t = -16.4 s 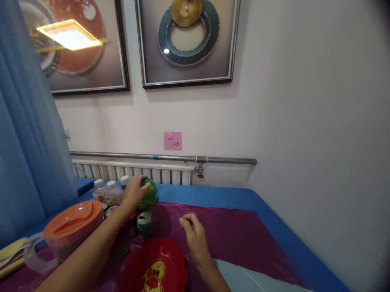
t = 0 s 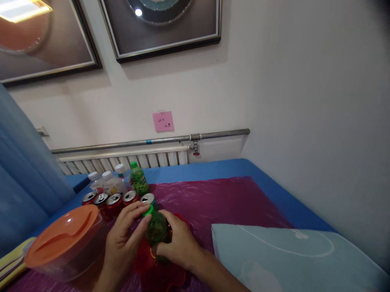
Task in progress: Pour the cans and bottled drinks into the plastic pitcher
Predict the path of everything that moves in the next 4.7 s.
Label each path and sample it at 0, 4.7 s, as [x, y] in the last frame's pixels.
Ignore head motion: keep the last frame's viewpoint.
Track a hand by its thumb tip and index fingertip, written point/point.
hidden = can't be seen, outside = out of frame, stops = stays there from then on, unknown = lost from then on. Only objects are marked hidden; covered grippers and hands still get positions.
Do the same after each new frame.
green plastic soda bottle: [157, 230] [246, 172]
green plastic soda bottle: [139, 180] [160, 220]
green bottle cap: [148, 211] [249, 154]
green bottle cap: [133, 165] [138, 215]
left hand: [147, 217]/[147, 209] [115, 266]/[113, 241]
right hand: [157, 249]/[153, 216] [167, 236]/[157, 205]

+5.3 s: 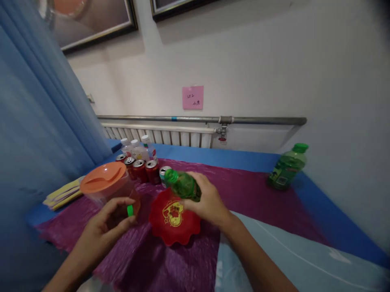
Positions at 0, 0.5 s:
green bottle cap: [130, 210] [142, 240]
left hand: [135, 215]/[131, 202] [143, 242]/[141, 242]

